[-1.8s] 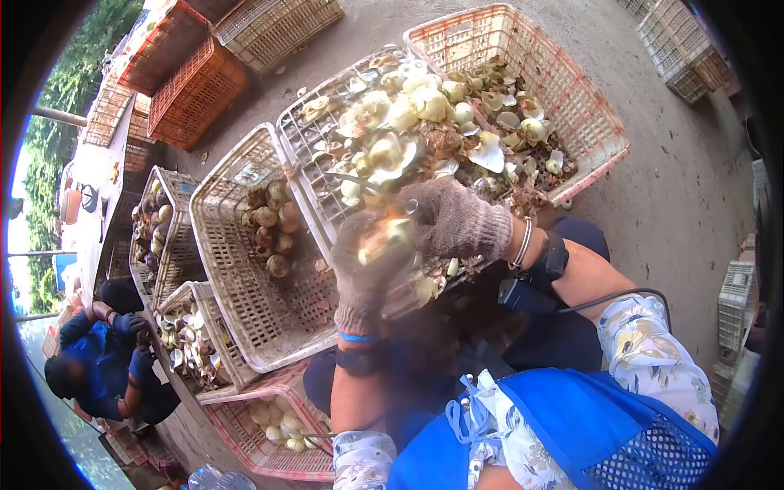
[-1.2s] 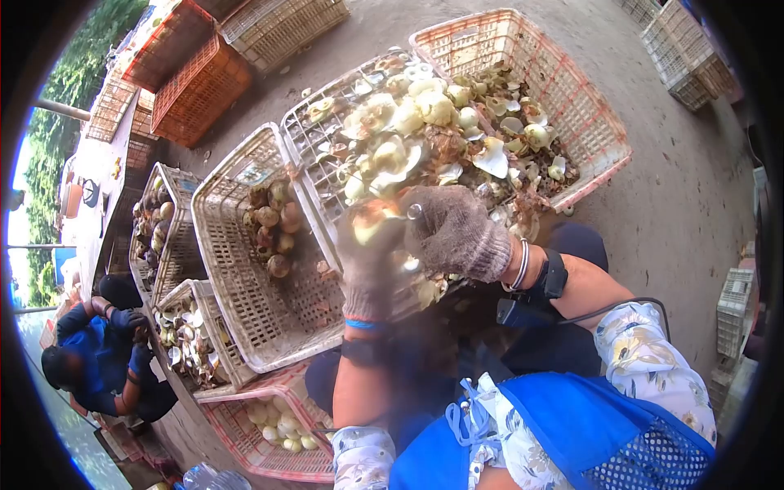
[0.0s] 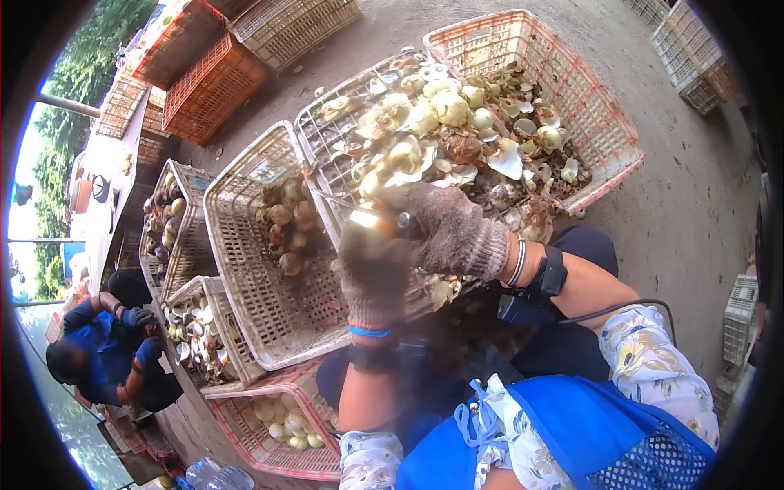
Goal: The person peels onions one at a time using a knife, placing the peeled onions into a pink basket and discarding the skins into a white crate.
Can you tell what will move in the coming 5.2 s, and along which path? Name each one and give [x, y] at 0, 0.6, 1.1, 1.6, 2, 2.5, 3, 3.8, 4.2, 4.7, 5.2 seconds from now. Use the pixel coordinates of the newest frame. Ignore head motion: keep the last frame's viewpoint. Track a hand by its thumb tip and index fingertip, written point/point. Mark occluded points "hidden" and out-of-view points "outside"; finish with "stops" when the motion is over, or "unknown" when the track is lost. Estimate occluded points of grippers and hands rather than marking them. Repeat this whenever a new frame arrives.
curved knife: [377, 220] [380, 199] [383, 198] [425, 127] [420, 144] [429, 138] [431, 140] [440, 144] [410, 168] [404, 267] [567, 292]
small onion: [374, 225] [391, 229] [391, 226] [383, 226] [383, 211] [396, 240] [239, 428] hidden hidden hidden hidden
pale yellow onion: [290, 263] [290, 263] [290, 263] [290, 263] [290, 263] [290, 263] [290, 263] [293, 259] [265, 258] [373, 315] [485, 354]
left hand: [392, 229]/[381, 209] [408, 234]/[387, 206] [403, 233]/[390, 206] [414, 245]/[389, 203] [397, 224]/[392, 202] [419, 255]/[370, 200] [246, 422]/[223, 423] [296, 256]/[286, 258] [255, 257]/[258, 247] [392, 355]/[351, 279] [520, 380]/[463, 336]
right hand: [390, 245]/[387, 204] [421, 233]/[420, 214] [420, 219]/[421, 210] [419, 173]/[430, 168] [407, 215]/[409, 198] [415, 218]/[415, 191] [433, 179]/[436, 159] [436, 182]/[432, 149] [415, 208]/[404, 178] [418, 314]/[393, 316] [517, 369]/[523, 321]

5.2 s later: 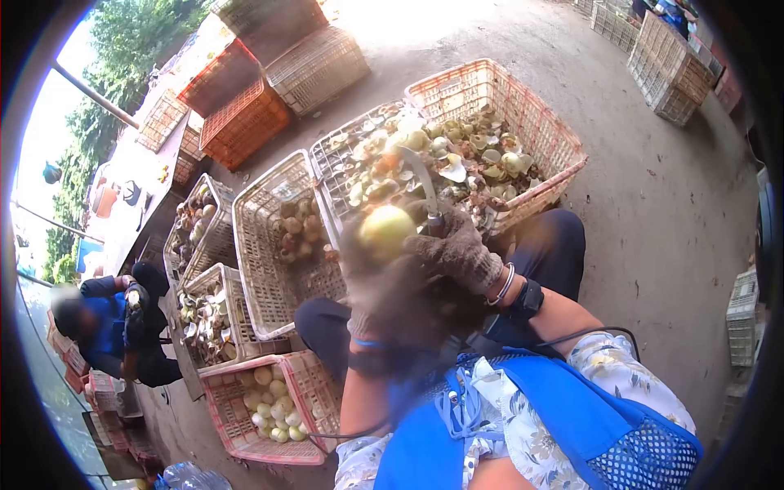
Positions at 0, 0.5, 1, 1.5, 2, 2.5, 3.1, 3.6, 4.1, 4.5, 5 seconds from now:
curved knife: [428, 190] [480, 194] [412, 229] [376, 214] [370, 195] [368, 152] [392, 128] [388, 133] [374, 153] [373, 174] [375, 167]
pale yellow onion: [386, 233] [438, 228] [364, 218] [332, 197] [333, 189] [354, 192] [347, 182] [359, 190] [356, 185] [354, 187] [362, 191]
left hand: [410, 252]/[367, 212] [465, 258]/[448, 224] [360, 227]/[367, 207] [355, 203]/[319, 185] [342, 193]/[341, 179] [367, 200]/[351, 177] [363, 192]/[356, 178] [370, 191]/[354, 174] [358, 198]/[346, 178] [362, 190]/[353, 176] [375, 194]/[364, 178]
right hand: [405, 241]/[406, 211] [469, 232]/[465, 212] [421, 246]/[419, 223] [389, 234]/[389, 228] [391, 198]/[390, 186] [364, 178]/[371, 172] [381, 138]/[396, 127] [379, 165]/[380, 162] [366, 167]/[364, 176] [373, 192]/[366, 169] [376, 185]/[373, 176]

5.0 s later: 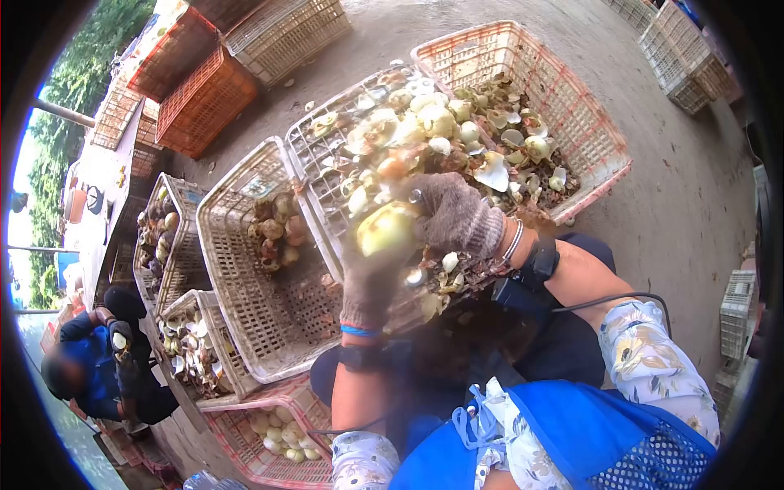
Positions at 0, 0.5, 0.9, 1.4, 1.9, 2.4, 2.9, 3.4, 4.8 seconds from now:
curved knife: [404, 191] [417, 142] [422, 156] [379, 239] [405, 167] [399, 193] [422, 186] [405, 204] [418, 145]
pale yellow onion: [386, 232] [353, 225] [361, 222] [368, 233] [232, 351] hidden hidden hidden hidden
large orange-skinned onion: hidden hidden hidden hidden [345, 317] [345, 317] [366, 307] hidden [384, 213]
left hand: [411, 242]/[385, 208] [359, 235]/[359, 206] [391, 246]/[364, 206] [401, 252]/[386, 223] [246, 372]/[220, 335] [233, 373]/[224, 362] [359, 306]/[361, 300] [356, 316]/[357, 309] [337, 220]/[383, 197]
right hand: [410, 224]/[401, 205] [412, 193]/[414, 180] [432, 172]/[432, 146] [422, 211]/[415, 202] [425, 190]/[424, 178] [414, 214]/[408, 197] [433, 208]/[424, 192] [423, 221]/[413, 197] [410, 191]/[416, 146]

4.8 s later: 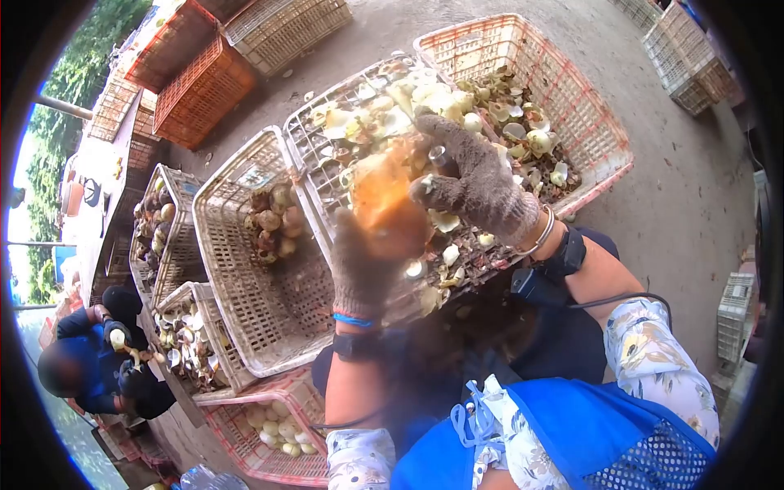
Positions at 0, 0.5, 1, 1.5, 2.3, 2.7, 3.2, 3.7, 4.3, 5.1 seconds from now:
curved knife: [423, 132] [430, 183] [394, 210] [390, 233] [402, 235] [407, 220] [427, 171] [434, 139] [433, 135] [441, 149]
large orange-skinned onion: [386, 202] [368, 209] [334, 211] [321, 215] [338, 229] [349, 234] [352, 231] [397, 230] [381, 236] [359, 223]
left hand: [336, 210]/[385, 186] [377, 240]/[374, 209] [367, 238]/[350, 193] [361, 229]/[308, 195] [364, 245]/[319, 201] [354, 258]/[345, 214] [346, 243]/[343, 214] [403, 253]/[381, 192] [393, 251]/[360, 199] [341, 249]/[336, 210]
right hand: [414, 180]/[421, 133] [418, 229]/[406, 188] [431, 231]/[419, 195] [436, 247]/[426, 231] [435, 257]/[425, 243] [436, 209]/[432, 198] [424, 226]/[423, 226] [416, 209]/[423, 207] [433, 200]/[425, 162] [428, 195]/[437, 200]

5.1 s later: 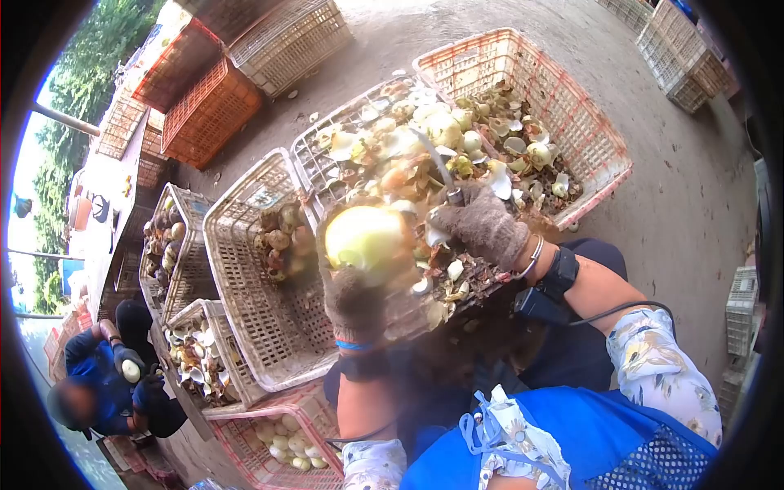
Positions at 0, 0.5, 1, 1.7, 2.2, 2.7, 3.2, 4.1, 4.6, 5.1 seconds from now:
curved knife: [441, 169] [449, 150] [445, 159] [429, 168] [400, 246] [393, 247] [412, 245] [450, 167] [435, 157] [446, 158]
large orange-skinned onion: [365, 243] [349, 244] [365, 242] [387, 240] [358, 237] [358, 240] [376, 246] [373, 247] [416, 258] [348, 238]
left hand: [349, 267]/[344, 230] [329, 270]/[334, 233] [379, 261]/[350, 234] [418, 266]/[387, 219] [395, 256]/[356, 220] [395, 246]/[343, 218] [394, 268]/[373, 228] [407, 272]/[375, 235] [441, 296]/[400, 219] [308, 266]/[340, 212]
right hand: [430, 214]/[438, 218] [451, 175]/[457, 138] [435, 194]/[428, 195] [430, 221]/[422, 210] [438, 256]/[437, 244] [428, 261]/[425, 249] [440, 247]/[435, 219] [447, 187]/[460, 180] [417, 207]/[412, 202] [445, 190]/[460, 170]

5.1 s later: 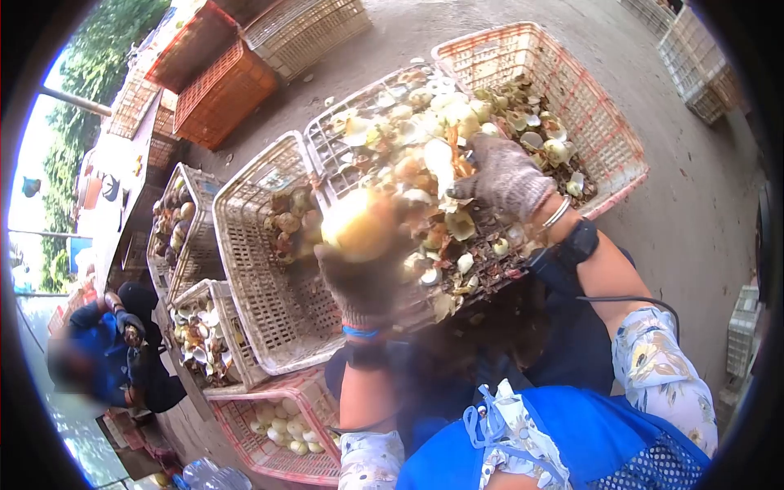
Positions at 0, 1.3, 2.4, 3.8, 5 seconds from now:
curved knife: [463, 149] [412, 245] [433, 190] [402, 237] [434, 172]
large orange-skinned onion: [359, 225] [382, 225] [368, 229] [410, 253] [400, 227]
left hand: [316, 253]/[352, 198] [340, 230]/[379, 205] [322, 233]/[359, 207] [414, 260]/[402, 222] [418, 248]/[386, 210]
right hand: [460, 182]/[477, 162] [422, 263]/[419, 247] [441, 218]/[444, 206] [455, 256]/[427, 223] [427, 236]/[411, 207]

